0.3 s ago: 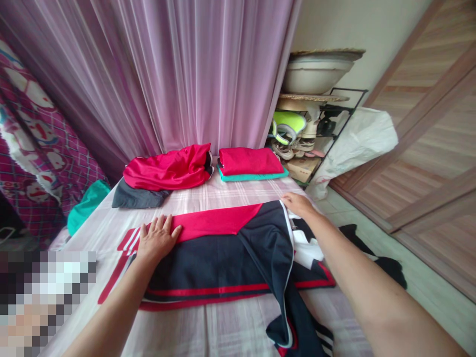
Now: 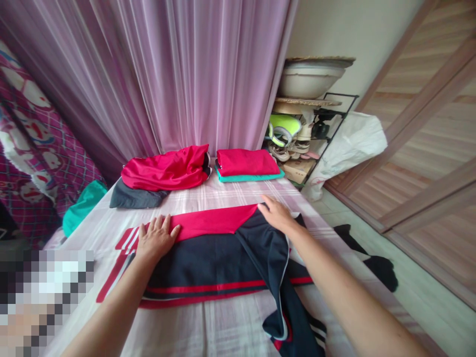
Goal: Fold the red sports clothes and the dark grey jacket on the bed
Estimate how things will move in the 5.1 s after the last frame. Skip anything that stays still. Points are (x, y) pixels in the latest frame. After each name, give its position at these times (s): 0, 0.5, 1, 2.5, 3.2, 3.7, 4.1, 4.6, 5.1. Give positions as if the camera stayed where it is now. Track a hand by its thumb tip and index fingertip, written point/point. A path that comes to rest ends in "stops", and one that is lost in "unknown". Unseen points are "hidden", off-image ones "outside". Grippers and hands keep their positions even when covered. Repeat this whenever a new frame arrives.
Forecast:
left hand: (177, 226)/(169, 215) (178, 226)/(169, 215) (179, 225)/(170, 216) (182, 228)/(180, 214) (274, 318)/(268, 312) (212, 234)/(206, 241) (177, 227)/(173, 229) (162, 224)/(162, 216) (161, 227)/(154, 215)
right hand: (261, 205)/(260, 196) (243, 211)/(243, 201) (239, 218)/(240, 207) (258, 211)/(259, 202) (269, 208)/(269, 202) (274, 203)/(271, 202) (271, 207)/(270, 206) (272, 205)/(270, 201) (231, 221)/(232, 210)

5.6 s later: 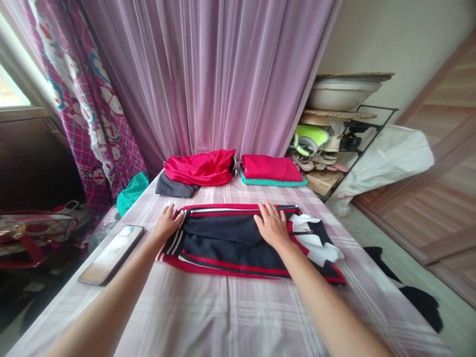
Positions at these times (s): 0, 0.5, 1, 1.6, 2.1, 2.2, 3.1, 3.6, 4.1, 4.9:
red and navy track jacket: (242, 240) (244, 243) (248, 240) (238, 240) (265, 239) (266, 240) (269, 243) (231, 239) stops
left hand: (183, 213)/(172, 205) (173, 233)/(159, 248) (165, 250)/(156, 258) (174, 233)/(175, 230) (270, 249)/(267, 248) (274, 253)/(272, 253) (231, 213)/(228, 204) (193, 260)/(185, 270) (201, 230)/(198, 238) (228, 241)/(226, 226)
right hand: (256, 219)/(258, 207) (237, 233)/(232, 226) (187, 213)/(181, 208) (197, 207)/(193, 202) (257, 210)/(252, 208) (264, 208)/(258, 208) (294, 215)/(295, 212) (230, 186)/(229, 178) (264, 249)/(260, 247) (237, 237)/(236, 220)

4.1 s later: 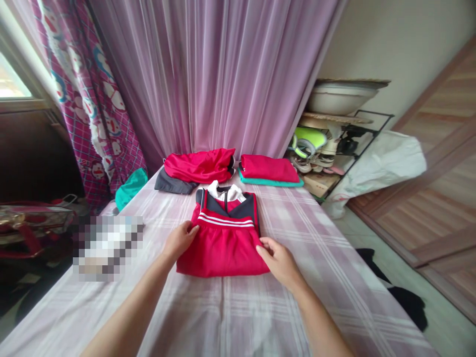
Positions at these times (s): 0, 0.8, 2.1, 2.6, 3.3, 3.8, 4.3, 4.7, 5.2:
red and navy track jacket: (225, 235) (224, 234) (225, 234) (228, 252) (229, 234) (226, 235) (224, 240) stops
left hand: (198, 225)/(194, 233) (224, 237)/(223, 223) (188, 278)/(195, 250) (179, 248)/(175, 248) (208, 221)/(200, 205) (221, 210)/(216, 205) (213, 214)/(212, 208) (218, 223)/(220, 214) (205, 227)/(205, 217)
right hand: (259, 245)/(255, 243) (233, 232)/(232, 217) (262, 273)/(250, 249) (274, 258)/(269, 258) (256, 222)/(259, 213) (240, 225)/(242, 213) (239, 226)/(241, 217) (224, 225)/(226, 215) (247, 229)/(246, 219)

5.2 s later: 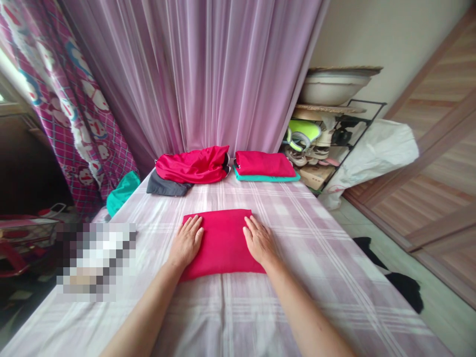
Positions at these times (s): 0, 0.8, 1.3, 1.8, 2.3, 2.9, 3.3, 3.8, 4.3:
red and navy track jacket: (223, 243) (224, 241) (220, 240) (223, 238) (224, 237) (259, 147) (265, 160) stops
left hand: (201, 229)/(202, 218) (219, 229)/(216, 217) (187, 242)/(183, 229) (182, 250)/(182, 247) (190, 239)/(189, 236) (236, 142)/(231, 136) (222, 197)/(221, 191) (214, 200)/(216, 197) (195, 181)/(197, 178)
right hand: (245, 228)/(244, 219) (240, 225)/(239, 215) (251, 239)/(250, 226) (261, 251)/(265, 251) (259, 248)/(258, 245) (291, 138)/(294, 133) (278, 194)/(276, 190) (245, 209)/(240, 206) (245, 207)/(240, 206)

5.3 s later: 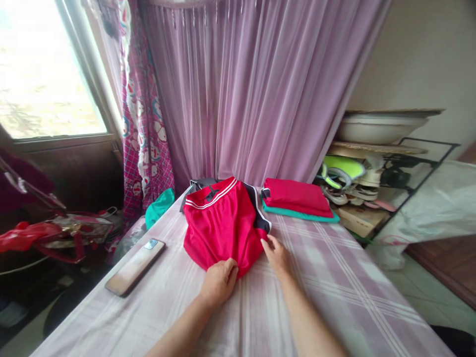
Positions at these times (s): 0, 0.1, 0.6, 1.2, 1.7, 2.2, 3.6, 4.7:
red and navy track jacket with badge: (225, 226) (224, 226) (239, 248) (242, 248) (243, 248) (243, 249) (241, 245) (259, 267)
smartphone in shiny case: (136, 266) (136, 266) (136, 266) (144, 256) (147, 254) (155, 276) (136, 269) (133, 272)
left hand: (234, 268)/(235, 272) (235, 269)/(236, 272) (237, 293)/(238, 296) (147, 267)/(138, 257) (153, 261)/(144, 250) (135, 276)/(166, 260) (159, 268)/(152, 253) (230, 316)/(235, 318)
right hand: (264, 239)/(264, 238) (264, 243)/(263, 243) (301, 286)/(301, 290) (307, 296)/(305, 298) (307, 296)/(305, 297) (307, 294)/(303, 295) (294, 271)/(304, 262) (244, 271)/(242, 272)

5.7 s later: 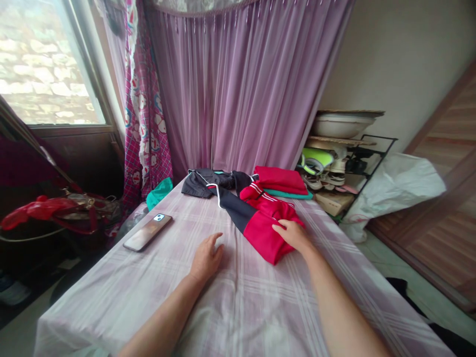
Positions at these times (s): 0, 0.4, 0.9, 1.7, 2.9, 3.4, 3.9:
red and navy track jacket with badge: (264, 218) (266, 231) (261, 234) (282, 238) (243, 217) (286, 230) (288, 235)
left hand: (221, 246)/(222, 235) (230, 228)/(217, 215) (213, 233)/(220, 218) (234, 228)/(234, 220) (212, 215)/(207, 208) (211, 215)/(207, 209) (225, 195)/(218, 193)
right hand: (272, 226)/(274, 230) (292, 221)/(290, 220) (268, 206)/(266, 200) (250, 207)/(251, 204) (274, 219)/(283, 215) unknown

